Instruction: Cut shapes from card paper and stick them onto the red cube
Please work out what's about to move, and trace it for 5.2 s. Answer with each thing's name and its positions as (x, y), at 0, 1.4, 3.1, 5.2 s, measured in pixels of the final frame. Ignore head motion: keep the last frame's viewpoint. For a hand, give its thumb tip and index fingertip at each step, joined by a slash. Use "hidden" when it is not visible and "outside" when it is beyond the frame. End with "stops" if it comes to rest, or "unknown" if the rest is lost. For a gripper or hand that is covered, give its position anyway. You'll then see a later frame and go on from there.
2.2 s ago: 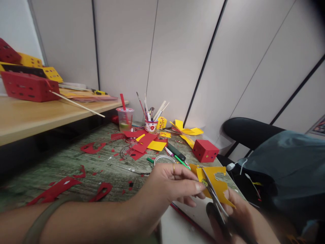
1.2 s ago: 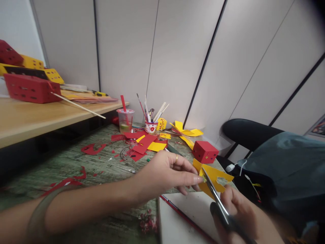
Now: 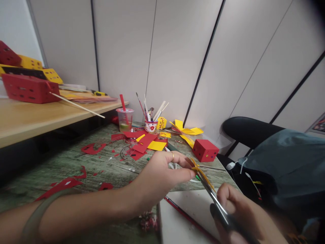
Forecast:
yellow card sheet: (202, 174) (211, 183) (207, 173) (207, 175)
left hand: (195, 173)/(195, 174) (205, 186)/(198, 185) (198, 173)/(197, 174) (197, 174)/(194, 175)
right hand: (208, 226)/(225, 216) (211, 223)/(218, 211) (231, 228)/(219, 210) unknown

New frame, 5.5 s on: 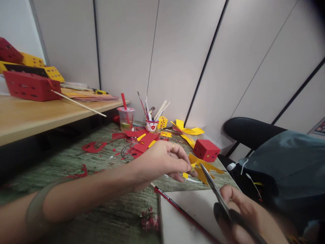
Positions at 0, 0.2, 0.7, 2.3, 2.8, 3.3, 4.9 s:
yellow card sheet: (204, 169) (200, 170) (210, 175) (213, 186) (217, 184) (216, 186) (219, 188)
black-handled scissors: hidden (219, 206) (219, 205) (220, 208) (223, 206) (222, 206) (226, 210)
left hand: (195, 169)/(190, 167) (195, 166)/(193, 164) (203, 172)/(203, 173) (206, 184)/(204, 184) (212, 187)/(207, 186) (205, 179)/(206, 180) (209, 185)/(207, 184)

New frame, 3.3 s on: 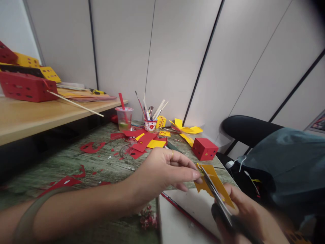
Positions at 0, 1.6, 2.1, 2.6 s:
left hand: (202, 176)/(203, 177) (206, 182)/(203, 181) (210, 186)/(205, 185) (206, 185)/(202, 183)
right hand: (211, 235)/(217, 209) (225, 236)/(220, 212) (218, 201)/(214, 206) unknown

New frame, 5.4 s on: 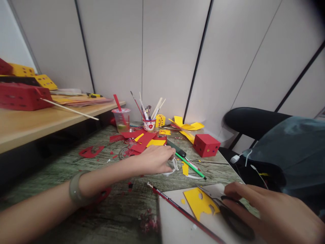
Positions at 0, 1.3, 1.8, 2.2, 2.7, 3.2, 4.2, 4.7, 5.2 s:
black-handled scissors: (227, 210) (234, 215) (234, 215) (234, 215) (234, 215) (234, 215) hidden hidden hidden
white tape roll: (171, 167) (197, 169) (211, 174) (223, 154) (227, 156) (220, 156) (209, 175) (201, 179) (201, 181)
left hand: (171, 170)/(171, 160) (200, 149)/(203, 149) (202, 150)/(211, 151) (205, 158)/(206, 155) (211, 168)/(214, 166) (210, 162)/(214, 162) (175, 192)/(181, 195) (168, 202)/(176, 205) (171, 209)/(175, 207)
right hand: (226, 200)/(227, 198) (204, 168)/(204, 174) (217, 152)/(206, 149) (217, 153)/(212, 138) (230, 139)/(222, 134) (212, 153)/(203, 144) (191, 185)/(192, 188) (186, 195)/(184, 198) (187, 198)/(185, 198)

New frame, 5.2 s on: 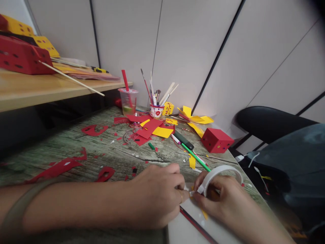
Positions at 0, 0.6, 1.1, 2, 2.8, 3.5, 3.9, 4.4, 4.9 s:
white tape roll: (221, 180) (218, 181) (215, 179) (226, 180) (227, 180) (195, 172) stops
small yellow card cutout: (190, 193) hidden hidden (194, 188) (194, 181) (194, 174) (197, 183) (195, 194) (200, 184)
left hand: (180, 202)/(183, 201) (179, 203)/(185, 200) (180, 201)/(186, 200) (193, 190)/(194, 191) (178, 173)/(181, 180) (193, 175)/(195, 180) (197, 183)/(198, 189) (194, 186)/(196, 191) (197, 184)/(201, 189)
right hand: (197, 193)/(195, 194) (197, 195)/(193, 195) (196, 193)/(192, 195) (200, 188)/(201, 193) (205, 188)/(208, 187) (200, 185)/(187, 180) (205, 184)/(202, 193) (196, 198)/(200, 202) (196, 181)/(202, 196)

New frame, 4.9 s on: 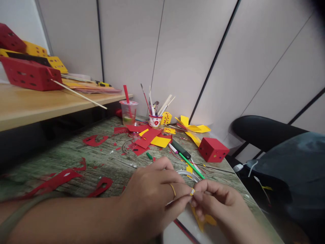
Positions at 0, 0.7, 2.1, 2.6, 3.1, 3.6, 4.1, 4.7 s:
small yellow card cutout: (192, 192) (193, 192) (191, 194) (193, 192) (193, 192) (196, 184) (200, 180) (228, 185)
left hand: (189, 193)/(193, 197) (186, 190)/(195, 195) (188, 190)/(189, 193) (186, 188)/(197, 191) (184, 196)/(188, 196) (180, 180)/(189, 179) (191, 177)/(194, 178) (225, 183)/(224, 187)
right hand: (189, 190)/(194, 205) (189, 193)/(193, 202) (191, 196)/(192, 205) (192, 193)/(196, 203) (189, 194)/(195, 204) (197, 186)/(199, 195) (202, 182)/(202, 190) (232, 186)/(230, 191)

